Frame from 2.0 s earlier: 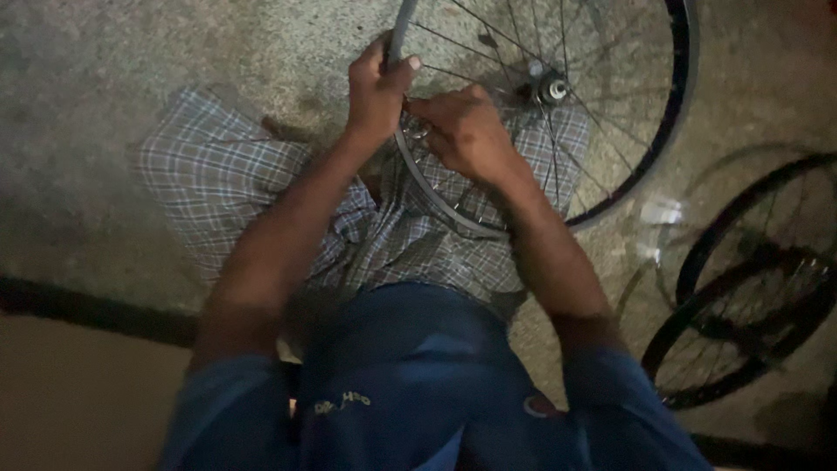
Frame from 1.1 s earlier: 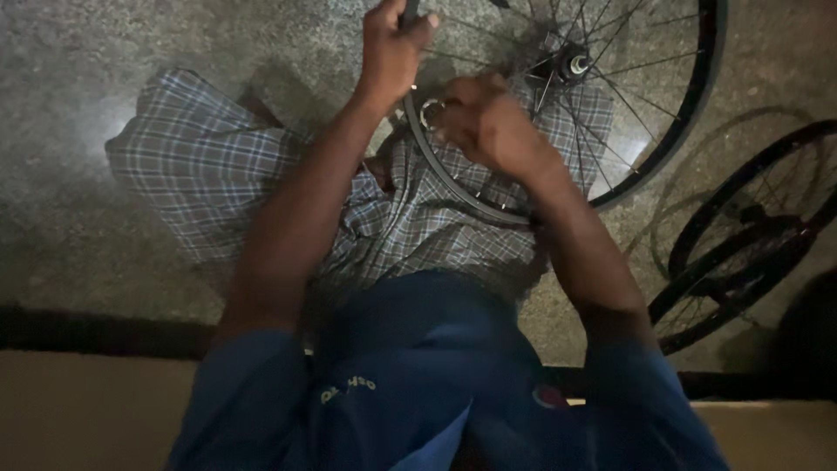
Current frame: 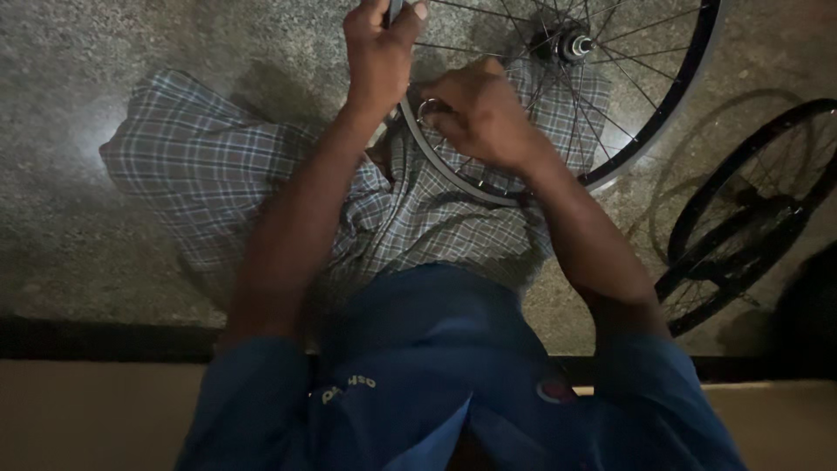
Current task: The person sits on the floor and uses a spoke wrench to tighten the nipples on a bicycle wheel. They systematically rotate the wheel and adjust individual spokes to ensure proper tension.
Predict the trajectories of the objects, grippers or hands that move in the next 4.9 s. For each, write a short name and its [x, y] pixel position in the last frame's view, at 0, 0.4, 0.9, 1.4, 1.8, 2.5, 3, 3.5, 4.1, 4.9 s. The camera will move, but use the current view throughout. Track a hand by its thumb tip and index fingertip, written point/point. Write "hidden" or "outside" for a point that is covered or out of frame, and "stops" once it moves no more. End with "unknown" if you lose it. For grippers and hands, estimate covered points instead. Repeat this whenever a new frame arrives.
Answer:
bicycle wheel with black and silver rim: [568, 44] [572, 48] [562, 42] [567, 45] [568, 46] [570, 48] [540, 57] [556, 56] [561, 34] [566, 41]
round metal spoke wrench: [430, 113] [429, 116] [422, 118] [428, 115] [429, 118] [439, 90] [412, 80] [416, 117] [416, 114] [428, 125]
left hand: [420, 7]/[415, 14] [422, 7]/[409, 20] [412, 10]/outside [418, 9]/outside [416, 16]/outside [412, 16]/outside [417, 15]/outside [413, 8]/[404, 0] [397, 4]/[383, 19] [409, 6]/[403, 7]
right hand: [429, 125]/[423, 96] [438, 131]/[432, 115] [440, 117]/[421, 102] [437, 133]/[426, 101] [435, 135]/[427, 116] [450, 99]/[440, 75] [418, 100]/[415, 84] [416, 121]/[424, 105] [415, 106]/[417, 97] [442, 144]/[435, 124]

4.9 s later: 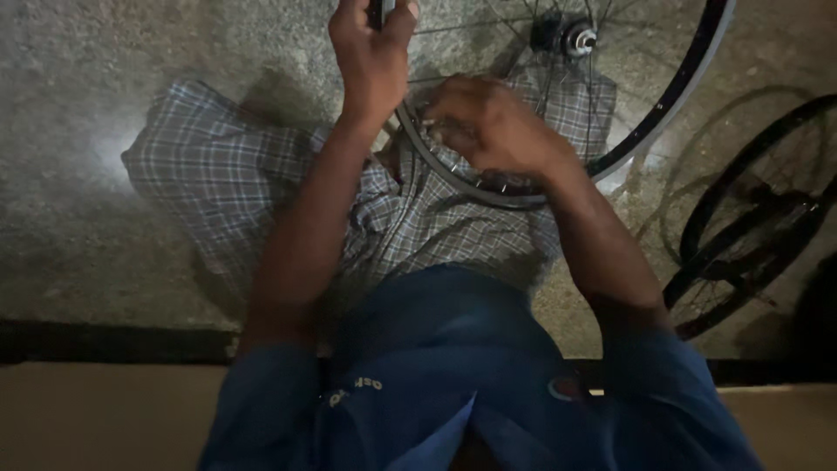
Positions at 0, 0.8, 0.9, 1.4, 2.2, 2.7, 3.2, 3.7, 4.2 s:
bicycle wheel with black and silver rim: [566, 35] [556, 79] [555, 72] [556, 72] [565, 75] [564, 73] [558, 70] stops
round metal spoke wrench: [430, 123] [425, 128] [420, 129] [417, 135] [424, 124] [431, 127] [429, 128] [422, 130] [420, 131]
left hand: [409, 6]/[403, 8] [416, 27]/[415, 25] [409, 28]/[402, 29] [409, 30]/[396, 46] [421, 28]/[419, 28] [419, 27]/[408, 37] [415, 26]/[396, 42] [410, 26]/[404, 39] [407, 36]/[406, 25]
right hand: [444, 141]/[437, 121] [433, 136]/[423, 107] [437, 141]/[424, 111] [424, 144]/[440, 140] [426, 130]/[441, 120] [433, 126]/[438, 118] [435, 138]/[427, 124] [433, 122]/[426, 114] [432, 142]/[421, 120]

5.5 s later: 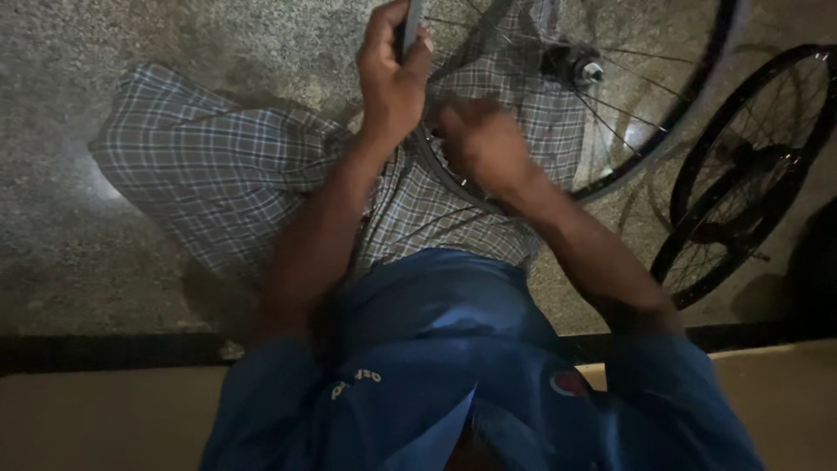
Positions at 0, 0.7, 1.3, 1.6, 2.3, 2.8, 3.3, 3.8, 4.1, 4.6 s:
bicycle wheel with black and silver rim: [575, 67] [558, 68] [570, 65] [565, 65] [558, 71] [559, 70] [554, 65] [563, 68] [568, 70] [575, 71]
round metal spoke wrench: [438, 139] [433, 151] [441, 128] [439, 128] [448, 133] [437, 134] [437, 134] [445, 136] [443, 145] [453, 151]
left hand: [425, 39]/[415, 9] [417, 15]/[418, 19] [429, 29]/[425, 37] [431, 31]/[428, 41] [453, 22]/[436, 43] [430, 27]/[413, 46] [421, 36]/[412, 48] [436, 41]/[432, 51] [444, 45]/[432, 57] [456, 43]/[445, 56]
right hand: [447, 129]/[444, 121] [439, 155]/[444, 148] [448, 133]/[441, 117] [445, 134]/[447, 123] [459, 153]/[446, 118] [442, 149]/[443, 121] [438, 148]/[435, 110] [447, 137]/[454, 123] [452, 169]/[450, 135] [461, 169]/[458, 146]

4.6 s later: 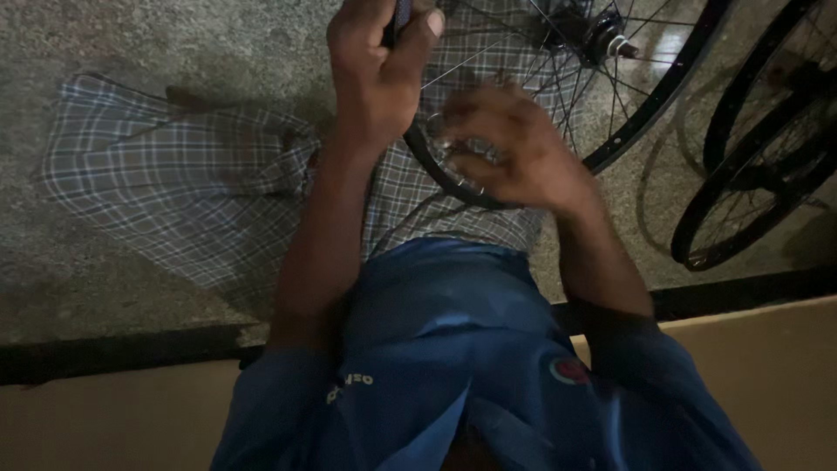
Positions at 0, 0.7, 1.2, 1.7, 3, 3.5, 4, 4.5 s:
bicycle wheel with black and silver rim: [591, 37] [602, 50] [589, 33] [590, 38] [589, 43] [592, 43] [588, 44] [602, 44]
round metal spoke wrench: [445, 141] [441, 133] [440, 126] [444, 126] [438, 142] [429, 124] [420, 105] [439, 121]
left hand: [438, 10]/[425, 29] [452, 12]/[434, 21] [424, 15]/[408, 34] [435, 12]/[419, 31] [414, 23]/outside [418, 29]/outside [407, 21]/outside [423, 30]/[422, 21]
right hand: [456, 161]/[450, 137] [451, 125]/[448, 112] [453, 157]/[441, 110] [450, 135]/[442, 111] [449, 142]/[439, 116] [459, 100]/[458, 94] [428, 111]/[423, 89] [450, 126]/[449, 116]

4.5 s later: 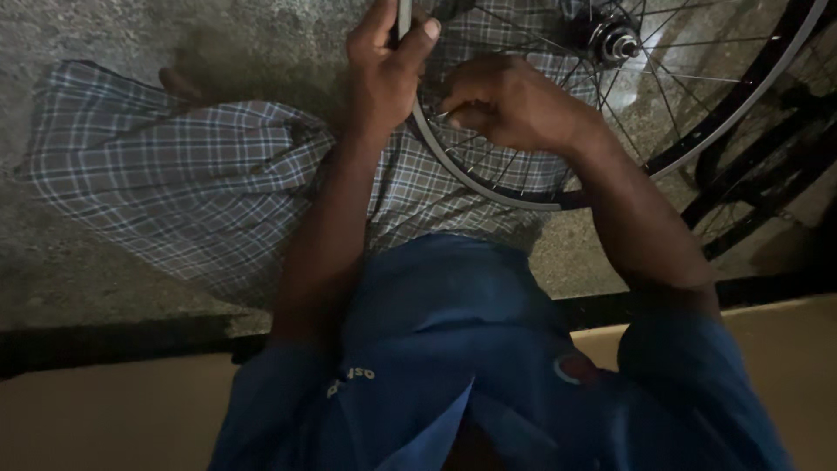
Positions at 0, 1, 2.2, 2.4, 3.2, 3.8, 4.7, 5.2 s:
bicycle wheel with black and silver rim: [608, 42] [603, 42] [605, 40] [608, 38] [607, 37] [604, 46] [590, 24] [585, 23]
round metal spoke wrench: [445, 115] [436, 118] [443, 116] [445, 119] [458, 133] [462, 139] [444, 120] [432, 115]
left hand: [431, 24]/[430, 15] [430, 25]/[430, 1] [431, 27]/outside [429, 23]/outside [436, 20]/outside [437, 29]/outside [429, 11]/[421, 7] [422, 2]/[412, 10]
right hand: [455, 121]/[454, 111] [452, 107]/[439, 97] [439, 119]/[433, 90] [459, 134]/[433, 103] [460, 152]/[460, 139] [472, 146]/[462, 134] [442, 110]/[445, 90] [440, 111]/[442, 95]

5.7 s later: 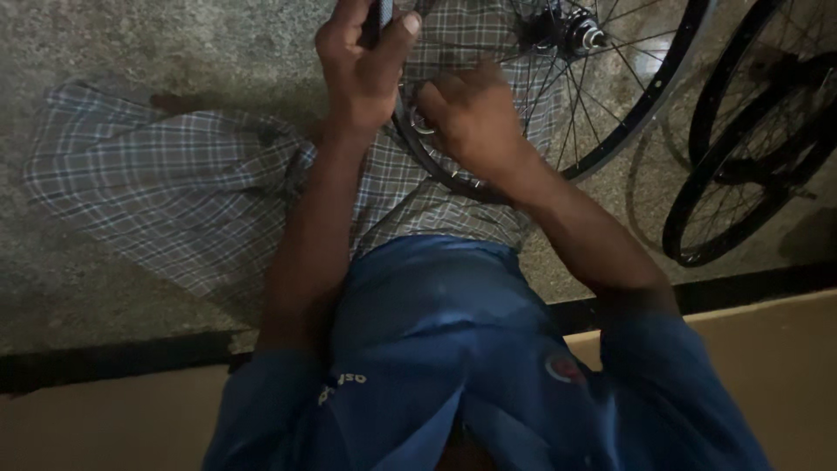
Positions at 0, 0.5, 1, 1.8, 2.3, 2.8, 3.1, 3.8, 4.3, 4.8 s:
round metal spoke wrench: [424, 119] [429, 125] [440, 124] [430, 120] [429, 116] [427, 127] [429, 121] [429, 123] [441, 124] [411, 110]
left hand: [409, 18]/[403, 9] [416, 26]/[410, 1] [424, 19]/outside [412, 22]/[408, 2] [414, 24]/[411, 7] [422, 27]/[411, 25] [418, 24]/[410, 9] [415, 31]/[414, 9] [404, 27]/outside [406, 30]/outside
right hand: [431, 111]/[434, 107] [435, 125]/[431, 110] [450, 146]/[440, 107] [450, 138]/[433, 109] [443, 129]/[446, 128] [438, 116]/[438, 110] [450, 144]/[425, 98] [433, 127]/[421, 105] [431, 142]/[445, 141] [432, 104]/[420, 94]

